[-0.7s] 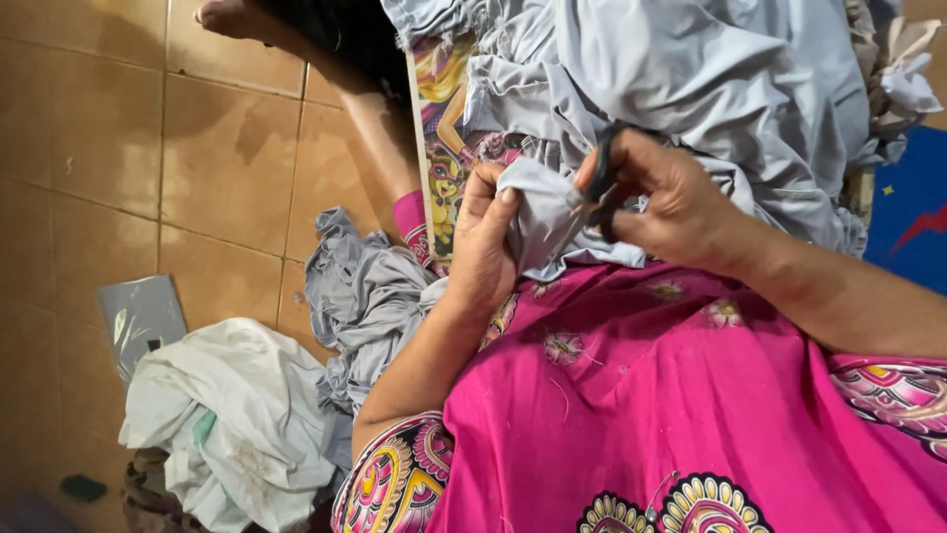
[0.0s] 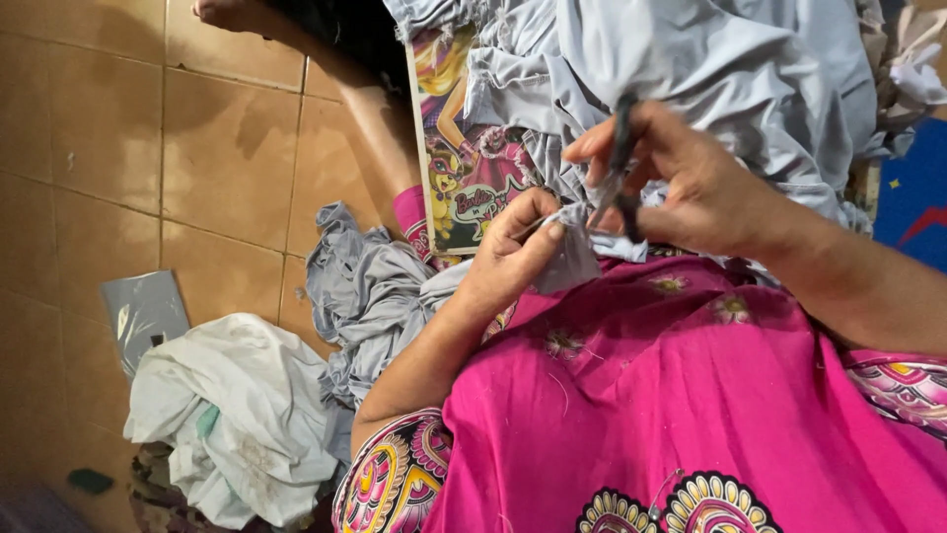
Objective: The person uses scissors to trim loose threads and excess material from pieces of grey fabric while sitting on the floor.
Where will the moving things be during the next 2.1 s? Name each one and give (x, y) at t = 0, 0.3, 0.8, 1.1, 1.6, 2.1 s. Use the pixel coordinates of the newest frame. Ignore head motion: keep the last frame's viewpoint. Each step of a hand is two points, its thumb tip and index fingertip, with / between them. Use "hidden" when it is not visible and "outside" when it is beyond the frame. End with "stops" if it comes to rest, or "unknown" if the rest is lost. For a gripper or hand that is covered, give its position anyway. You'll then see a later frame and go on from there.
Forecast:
black-handled scissors: (613, 190) (577, 214) (583, 192) (597, 203) (577, 203) (576, 205)
light grey fabric piece: (570, 252) (570, 243) (564, 245) (583, 242) (546, 242) (552, 240)
left hand: (557, 226)/(555, 232) (569, 235)/(560, 211) (558, 240)/(557, 224) (565, 238)/(565, 217) (507, 204)/(509, 199) (526, 219)/(525, 212)
right hand: (595, 221)/(593, 152) (574, 224)/(569, 189) (569, 223)/(571, 171) (581, 212)/(580, 175) (614, 231)/(639, 206) (622, 226)/(648, 205)

